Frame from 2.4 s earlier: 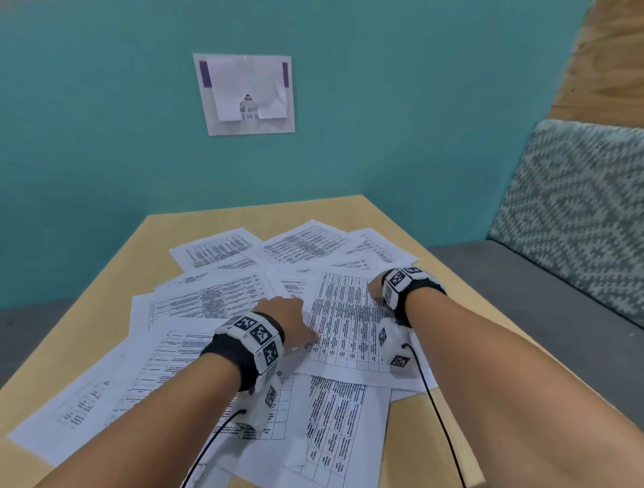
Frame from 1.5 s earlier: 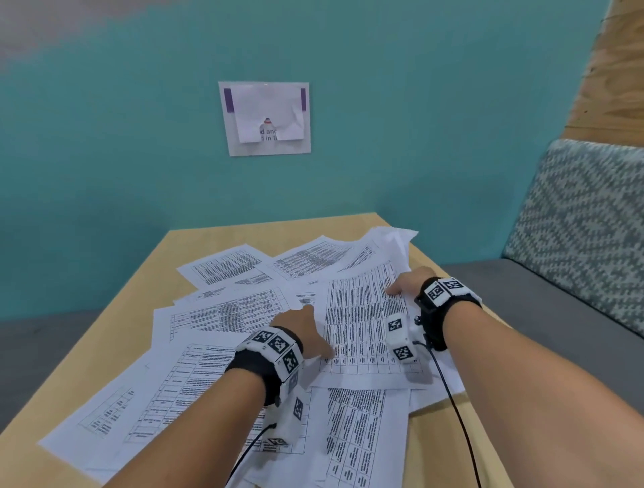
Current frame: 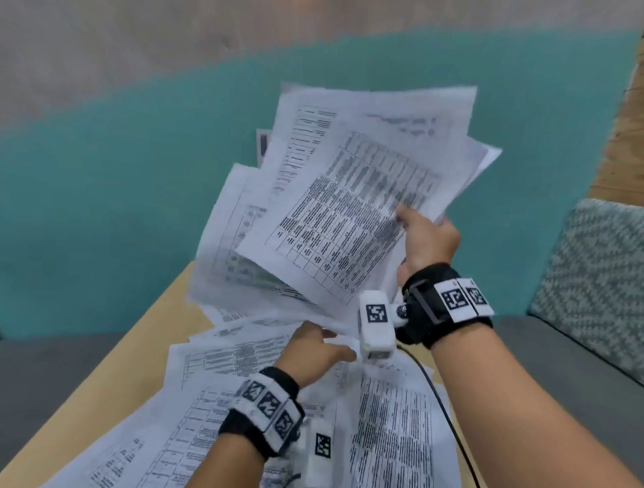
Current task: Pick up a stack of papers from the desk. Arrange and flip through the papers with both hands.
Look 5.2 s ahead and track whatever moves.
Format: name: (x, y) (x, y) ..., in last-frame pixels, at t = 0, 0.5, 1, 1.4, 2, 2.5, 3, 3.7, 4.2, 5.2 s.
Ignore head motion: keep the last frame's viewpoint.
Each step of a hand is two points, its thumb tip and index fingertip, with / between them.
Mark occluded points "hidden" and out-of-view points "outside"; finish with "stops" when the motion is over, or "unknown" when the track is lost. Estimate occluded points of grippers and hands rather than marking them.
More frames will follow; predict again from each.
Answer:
stack of printed papers: (337, 206) (312, 301) (307, 355) (319, 365) (335, 293) (337, 248) (322, 273) (326, 257) (320, 260) (325, 270)
right hand: (395, 210)/(409, 203) (355, 300)/(353, 305) (349, 336)/(350, 330) (351, 348)/(350, 329) (375, 287)/(380, 266) (378, 264)/(386, 251) (363, 277)/(363, 262) (372, 266)/(374, 255) (363, 270)/(367, 258) (365, 278)/(372, 262)

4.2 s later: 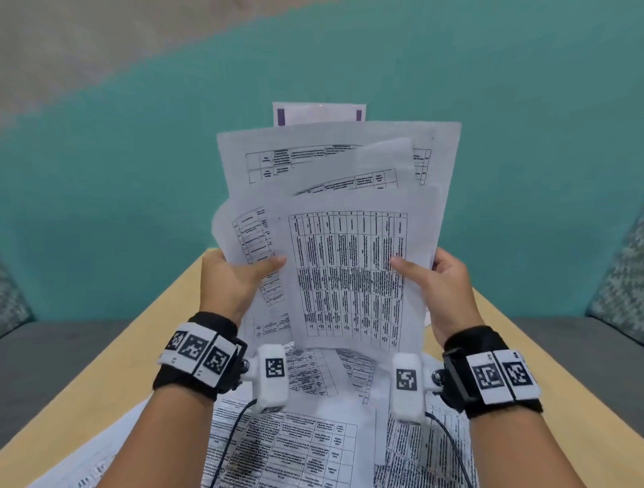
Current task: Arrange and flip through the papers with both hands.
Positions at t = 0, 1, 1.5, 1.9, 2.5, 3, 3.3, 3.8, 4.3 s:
stack of printed papers: (337, 247) (344, 259) (386, 235) (381, 231) (350, 239) (359, 233) (397, 213) (343, 273) (336, 311)
left hand: (285, 259)/(270, 244) (285, 263)/(279, 245) (262, 240)/(233, 219) (282, 230)/(292, 230) (259, 238)/(231, 245) (285, 238)/(264, 242) (221, 243)/(197, 250) (241, 243)/(247, 242) (281, 269)/(267, 278)
right hand: (392, 261)/(397, 245) (394, 270)/(403, 251) (427, 258)/(444, 257) (422, 248)/(443, 260) (418, 265)/(436, 253) (425, 258)/(446, 260) (486, 248)/(509, 266) (413, 260)/(422, 242) (400, 280)/(404, 259)

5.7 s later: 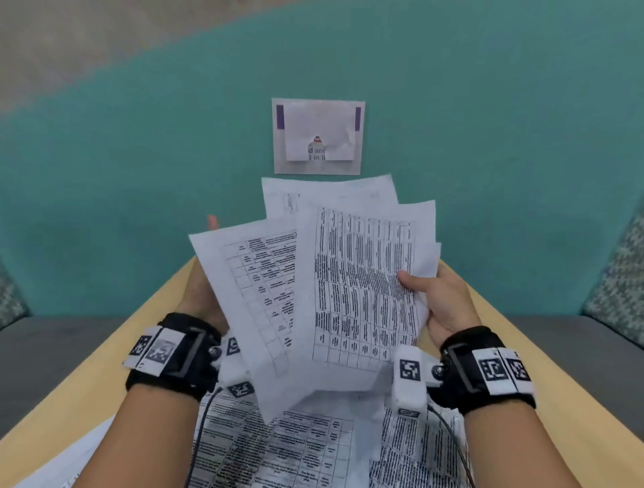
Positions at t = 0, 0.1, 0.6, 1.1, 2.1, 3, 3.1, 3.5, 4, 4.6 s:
stack of printed papers: (332, 292) (341, 279) (349, 252) (342, 271) (319, 220) (331, 275) (333, 269) (337, 276) (335, 284) (339, 276)
left hand: (221, 213)/(281, 243) (214, 210)/(290, 230) (276, 262)/(271, 247) (280, 273)/(277, 260) (268, 248)/(251, 237) (278, 269)/(273, 249) (278, 263)/(272, 244) (284, 274)/(280, 254) (290, 276)/(288, 257) (287, 277)/(284, 260)
right hand: (397, 279)/(399, 262) (405, 271)/(412, 257) (408, 258)/(418, 243) (392, 281)/(391, 271) (415, 247)/(425, 239) (386, 272)/(387, 262) (390, 264)/(390, 254) (403, 243)/(403, 241) (376, 267)/(381, 253) (380, 223)/(382, 235)

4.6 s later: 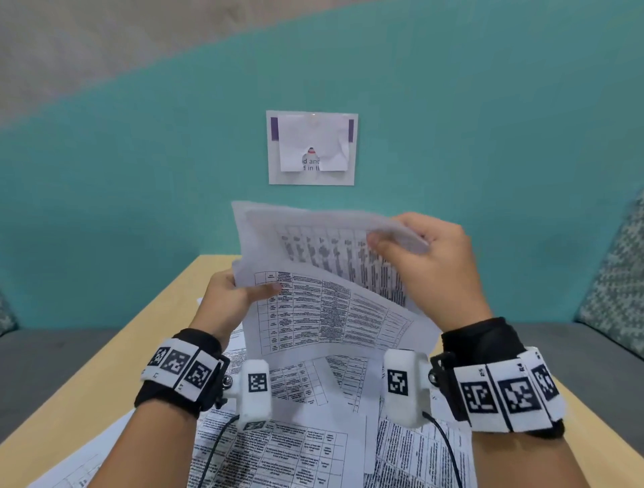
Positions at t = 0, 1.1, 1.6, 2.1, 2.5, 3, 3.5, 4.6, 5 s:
stack of printed papers: (332, 287) (354, 289) (343, 312) (335, 330) (329, 342) (318, 366) (317, 304) (335, 303) (332, 311)
right hand: (371, 235)/(373, 246) (475, 201)/(491, 197) unknown

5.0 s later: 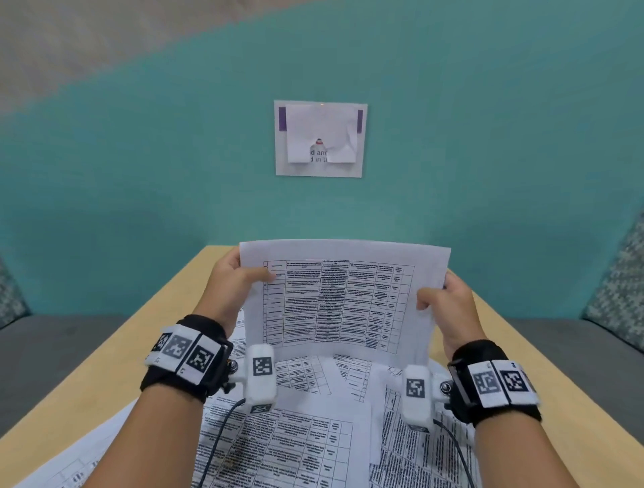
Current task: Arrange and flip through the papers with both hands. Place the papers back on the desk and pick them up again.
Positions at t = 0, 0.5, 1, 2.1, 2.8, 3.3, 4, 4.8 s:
stack of printed papers: (340, 302) (332, 290) (351, 234) (344, 277) (254, 316) (250, 319) (247, 326) (240, 322)
second bunch of printed papers: (421, 441) (421, 441) (421, 441) (421, 441) (421, 441) outside outside outside
left hand: (275, 279)/(274, 257) (267, 272)/(265, 247) (281, 261)/(283, 250) (300, 271)/(296, 248) (216, 339)/(216, 310) (219, 357)/(207, 343) (217, 355)/(209, 345) (216, 357)/(203, 344)
right hand: (421, 307)/(415, 286) (407, 293)/(414, 272) (375, 250)/(383, 254) (387, 275)/(389, 255) (389, 255)/(391, 248) (381, 369)/(419, 350) (346, 386)/(369, 381) (335, 368)/(360, 355)

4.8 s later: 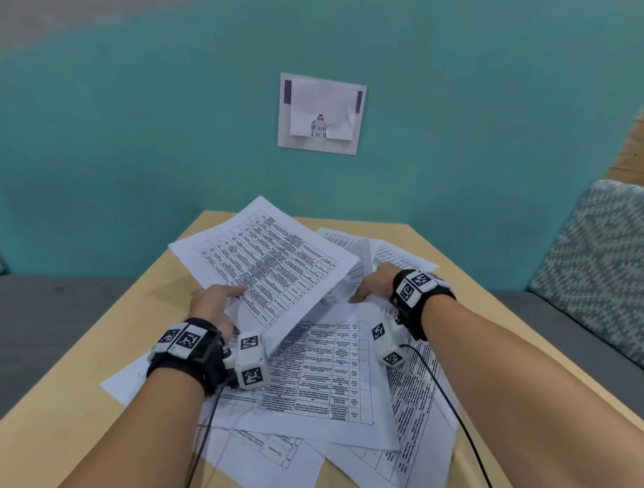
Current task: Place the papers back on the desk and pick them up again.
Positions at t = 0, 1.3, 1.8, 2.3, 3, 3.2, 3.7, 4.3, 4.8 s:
stack of printed papers: (265, 267) (283, 282) (300, 281) (299, 279) (293, 274) (291, 264) (305, 234) (320, 236) (316, 239)
left hand: (248, 293)/(230, 286) (264, 289)/(242, 280) (245, 263)/(253, 264) (248, 295)/(245, 281) (254, 290)/(225, 289) (251, 290)/(238, 289) (249, 272)/(250, 265) (270, 285)/(265, 266) (260, 281)/(256, 267)

